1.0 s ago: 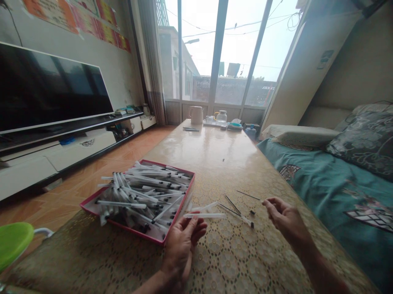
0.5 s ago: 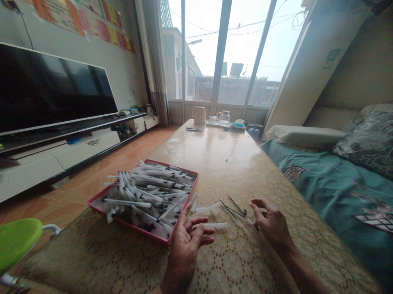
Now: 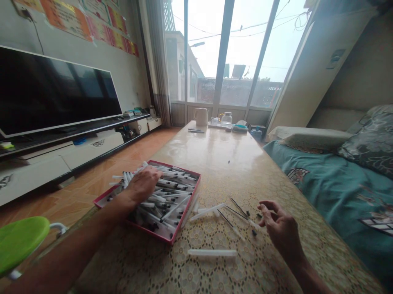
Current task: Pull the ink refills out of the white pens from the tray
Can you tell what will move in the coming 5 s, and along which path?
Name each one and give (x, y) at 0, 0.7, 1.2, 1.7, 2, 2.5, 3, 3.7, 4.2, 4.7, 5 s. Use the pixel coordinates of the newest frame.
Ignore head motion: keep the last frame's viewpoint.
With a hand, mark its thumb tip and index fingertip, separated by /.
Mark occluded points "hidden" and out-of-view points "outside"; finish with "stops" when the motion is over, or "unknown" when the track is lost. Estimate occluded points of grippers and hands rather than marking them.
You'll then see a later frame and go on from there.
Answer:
white pen barrel: (212, 253) (214, 241) (210, 194) stops
white pen barrel: hidden hidden (206, 211) (229, 228) (230, 236) (235, 248) (270, 213) (218, 221) (215, 212) (211, 211) (211, 212)
translucent pen cap: hidden hidden hidden hidden hidden hidden (222, 230) (205, 200) stops
left hand: (156, 179)/(161, 183) (165, 178)/(168, 175) (194, 216)/(200, 216) unknown
right hand: (261, 205)/(260, 205) (237, 243)/(231, 242) (222, 198)/(218, 200) (246, 234)/(244, 238) (234, 243)/(238, 250) (237, 252)/(245, 258) (264, 221)/(270, 228) (223, 225)/(224, 230) (237, 215)/(237, 230) (234, 219)/(232, 224) (235, 217)/(235, 228)

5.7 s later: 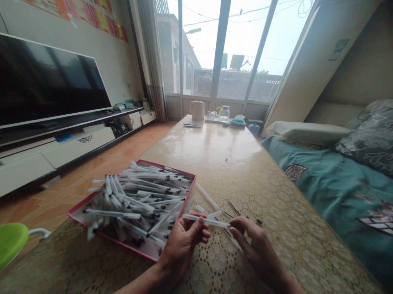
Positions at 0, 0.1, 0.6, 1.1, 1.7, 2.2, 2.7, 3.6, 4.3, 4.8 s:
white pen barrel: (206, 220) (207, 220) (206, 220) (206, 219) (206, 220) (208, 221) (209, 213) (183, 241) stops
thin ink refill: hidden hidden hidden hidden hidden hidden (251, 207) (241, 214) stops
white pen barrel: hidden hidden hidden hidden hidden hidden hidden hidden (156, 177) (196, 202)
left hand: (205, 220)/(204, 218) (205, 220)/(205, 218) (205, 219)/(204, 218) (205, 219)/(204, 218) (204, 218)/(203, 217) (206, 222)/(206, 220) (203, 217)/(203, 210) (212, 238)/(216, 223) (152, 182)/(156, 188) (187, 205)/(191, 207)
right hand: (233, 228)/(230, 232) (232, 228)/(230, 230) (232, 227)/(230, 230) (233, 226)/(229, 229) (235, 223)/(236, 223) (230, 227)/(235, 233) (266, 206)/(270, 208) (251, 211)/(245, 203) (252, 209)/(251, 203) (247, 217)/(242, 208)

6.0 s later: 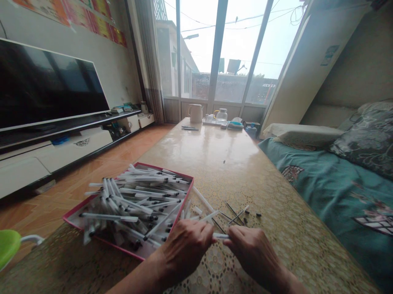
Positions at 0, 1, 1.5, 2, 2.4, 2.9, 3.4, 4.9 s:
white pen barrel: hidden hidden (183, 225) (186, 208) (193, 201) stops
thin ink refill: (239, 215) (239, 215) (239, 215) (244, 211) (233, 201) stops
white pen barrel: (220, 236) (243, 214) (232, 233) (224, 222) (224, 209) (211, 227) (208, 219) (209, 219)
left hand: (214, 240)/(207, 244) (195, 215)/(203, 203) (180, 263)/(194, 251) (197, 230)/(208, 217) (191, 233)/(207, 212) (207, 222)/(207, 221) (201, 217)/(200, 216) (202, 218)/(201, 217)
right hand: (225, 241)/(234, 246) (244, 218)/(248, 225) (235, 241)/(235, 240) (234, 223)/(229, 226) (230, 217)/(228, 220) (216, 230)/(214, 228) (231, 221)/(235, 237) (232, 221)/(234, 235)

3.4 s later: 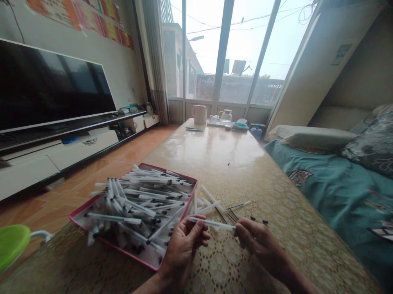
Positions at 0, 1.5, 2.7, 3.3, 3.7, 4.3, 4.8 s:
white pen barrel: (212, 224) (213, 224) (213, 223) (214, 223) (214, 223) (208, 216) (209, 212)
left hand: (205, 222)/(204, 220) (207, 223)/(205, 222) (207, 222)/(205, 222) (206, 221)/(205, 221) (206, 222)/(204, 221) (207, 222)/(201, 207) (220, 277)/(225, 258)
right hand: (237, 228)/(240, 244) (237, 227)/(240, 242) (236, 228)/(236, 238) (238, 225)/(239, 236) (237, 228)/(238, 233) (256, 204)/(257, 206) (251, 209)/(248, 205)

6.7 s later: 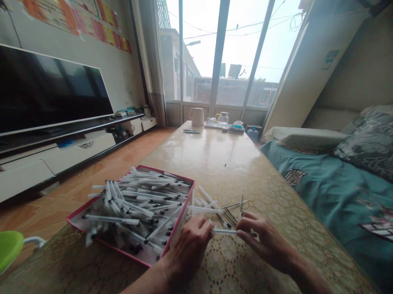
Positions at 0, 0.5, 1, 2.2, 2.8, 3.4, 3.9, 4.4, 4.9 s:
white pen barrel: (220, 231) (221, 241) (238, 209) (209, 223) stops
left hand: (211, 233)/(217, 235) (216, 239)/(212, 252) (201, 212)/(202, 221) (203, 220)/(204, 220) stops
right hand: (238, 232)/(241, 240) (222, 245)/(231, 255) (241, 213)/(244, 223) (235, 226)/(239, 242) (233, 229)/(234, 237) (234, 227)/(236, 240) (233, 227)/(233, 239) (233, 229)/(233, 236) (233, 226)/(233, 238)

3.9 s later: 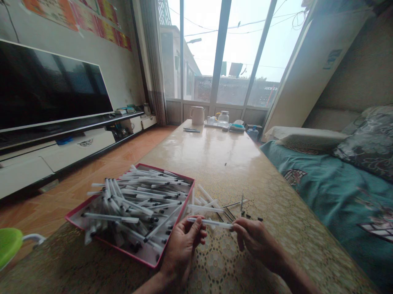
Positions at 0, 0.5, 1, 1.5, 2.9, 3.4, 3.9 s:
white pen barrel: (211, 222) (210, 222) (211, 222) (211, 221) (200, 220) stops
white pen with black tip: hidden hidden hidden hidden hidden (178, 198) (227, 229)
left hand: (205, 220)/(204, 220) (204, 219)/(204, 220) (203, 219)/(204, 220) (203, 219)/(203, 220) (177, 222)/(185, 225) (176, 203)/(181, 204) (221, 233)/(225, 236)
right hand: (233, 226)/(234, 238) (233, 228)/(233, 235) (233, 225)/(233, 238) (234, 225)/(236, 231) (251, 204)/(250, 201) (250, 206)/(249, 203) (233, 231)/(235, 238)

